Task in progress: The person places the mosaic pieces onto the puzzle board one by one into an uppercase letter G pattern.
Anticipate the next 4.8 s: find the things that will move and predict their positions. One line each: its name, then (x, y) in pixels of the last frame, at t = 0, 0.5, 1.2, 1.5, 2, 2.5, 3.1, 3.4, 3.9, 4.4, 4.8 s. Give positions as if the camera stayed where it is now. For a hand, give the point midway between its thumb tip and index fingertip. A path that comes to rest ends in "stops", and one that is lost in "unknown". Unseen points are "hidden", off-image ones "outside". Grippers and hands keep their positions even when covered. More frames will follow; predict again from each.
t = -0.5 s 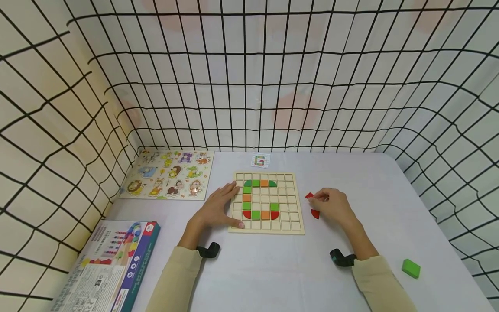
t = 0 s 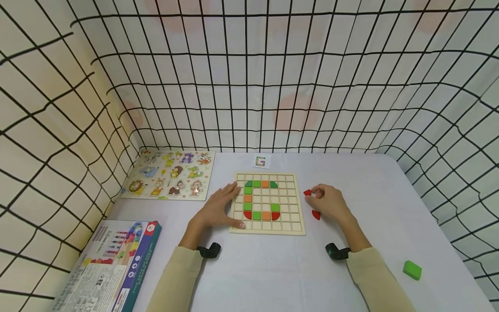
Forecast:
red quarter-circle mosaic tile: (308, 192) (307, 193) (306, 194) (299, 193) (283, 195) (276, 198) stops
right hand: (312, 195) (311, 194) (309, 195) (303, 194) (286, 196) (278, 198) (276, 199) (276, 199) (292, 199) (313, 204) (327, 210)

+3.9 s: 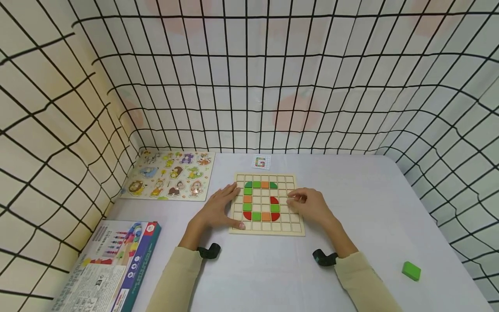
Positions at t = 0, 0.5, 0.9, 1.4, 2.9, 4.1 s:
red quarter-circle mosaic tile: (316, 215) (316, 215) (316, 215) (313, 215) (304, 203) (267, 198)
right hand: (291, 199) (312, 205) (326, 211) (318, 213) (310, 204) (273, 198)

